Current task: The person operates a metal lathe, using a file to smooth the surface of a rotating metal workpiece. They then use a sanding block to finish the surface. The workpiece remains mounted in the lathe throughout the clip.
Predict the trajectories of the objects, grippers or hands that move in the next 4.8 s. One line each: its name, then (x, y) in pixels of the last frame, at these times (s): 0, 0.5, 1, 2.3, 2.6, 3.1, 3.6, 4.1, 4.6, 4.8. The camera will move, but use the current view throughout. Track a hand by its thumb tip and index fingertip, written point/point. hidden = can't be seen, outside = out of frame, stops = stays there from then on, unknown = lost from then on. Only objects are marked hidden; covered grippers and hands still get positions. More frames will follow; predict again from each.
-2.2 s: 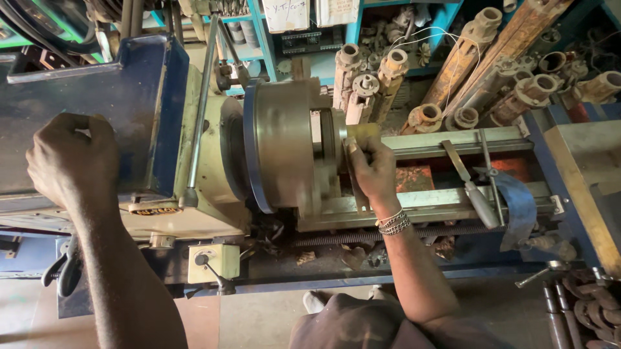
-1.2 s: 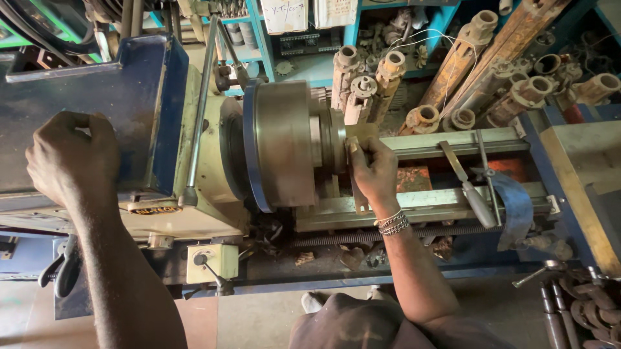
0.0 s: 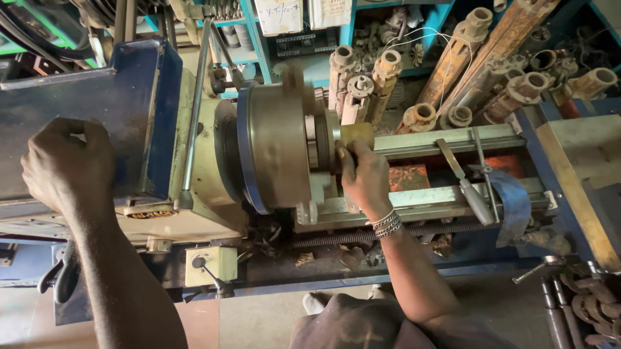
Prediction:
thin flat metal scraper blade: (346, 180) (341, 179) (342, 179) (360, 195) (340, 194) (333, 193) (328, 190) stops
left hand: (85, 132)/(86, 129) (86, 133)/(88, 131) (85, 134)/(87, 135) (52, 143)/(45, 139) (32, 141)/(31, 144) (24, 146)/(12, 135) (33, 130)/(38, 149) (36, 135)/(33, 151) (43, 133)/(40, 152) (43, 134)/(40, 149)
right hand: (343, 149)/(347, 152) (340, 150)/(342, 155) (340, 152)/(343, 155) (360, 192)/(348, 191) (342, 199)/(334, 207) (332, 194)/(332, 207) (330, 192)/(327, 215) stops

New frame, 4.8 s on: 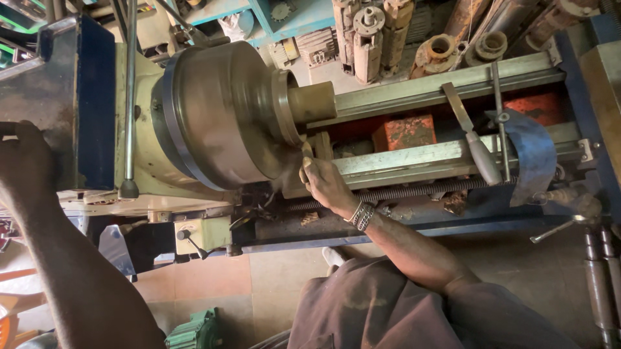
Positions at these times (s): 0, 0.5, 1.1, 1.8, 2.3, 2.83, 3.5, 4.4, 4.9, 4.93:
thin flat metal scraper blade: (308, 152) (307, 153) (307, 154) (306, 155) (356, 162) (311, 153) stops
left hand: (23, 126)/(31, 139) (20, 128)/(32, 140) (19, 128)/(34, 141) (24, 125)/(32, 132) (30, 123)/(32, 130) (28, 118)/(36, 127) (30, 127)/(25, 120) stops
right hand: (305, 159)/(305, 181) (303, 160)/(304, 183) (302, 162)/(308, 182) (301, 161)/(308, 180) (355, 170)/(343, 176) (314, 158)/(313, 179) stops

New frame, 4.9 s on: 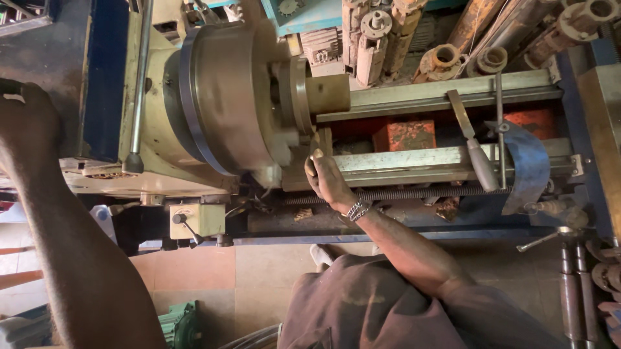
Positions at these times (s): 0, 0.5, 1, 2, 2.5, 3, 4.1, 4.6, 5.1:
thin flat metal scraper blade: (315, 146) (316, 146) (316, 146) (315, 147) (343, 139) (390, 168) hidden hidden hidden
blue sandpaper strip: (528, 165) (528, 165) (528, 165) (528, 165) (528, 165) (528, 165) (394, 115) (332, 99) (330, 100)
right hand: (318, 150)/(315, 175) (319, 150)/(316, 176) (318, 153)/(314, 176) (317, 152)/(317, 176) (350, 150)/(355, 150) (407, 166)/(411, 157) (402, 99)/(414, 55) (339, 75)/(335, 44) (327, 82)/(319, 65)

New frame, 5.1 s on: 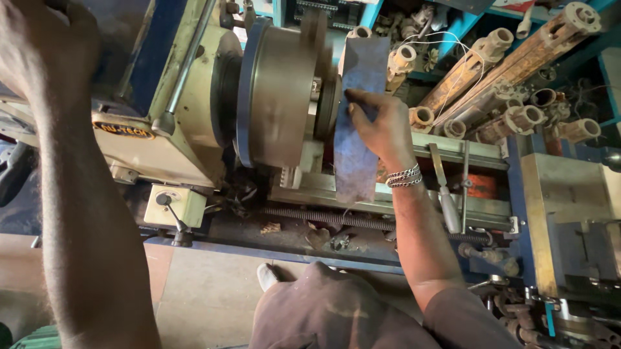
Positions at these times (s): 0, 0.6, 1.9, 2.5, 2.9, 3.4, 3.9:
blue sandpaper strip: (358, 120) (360, 158) (394, 116) (366, 112) stops
left hand: (59, 26)/(51, 12) (55, 35)/(53, 27) (52, 28)/(55, 20) (44, 33)/(47, 23) (51, 39)/(47, 27) (57, 33)/(56, 25) (68, 36)/(65, 30)
right hand: (353, 105)/(350, 89) (361, 127)/(360, 115) (384, 128)/(380, 92) (368, 129)/(349, 90) (368, 141)/(349, 97) stops

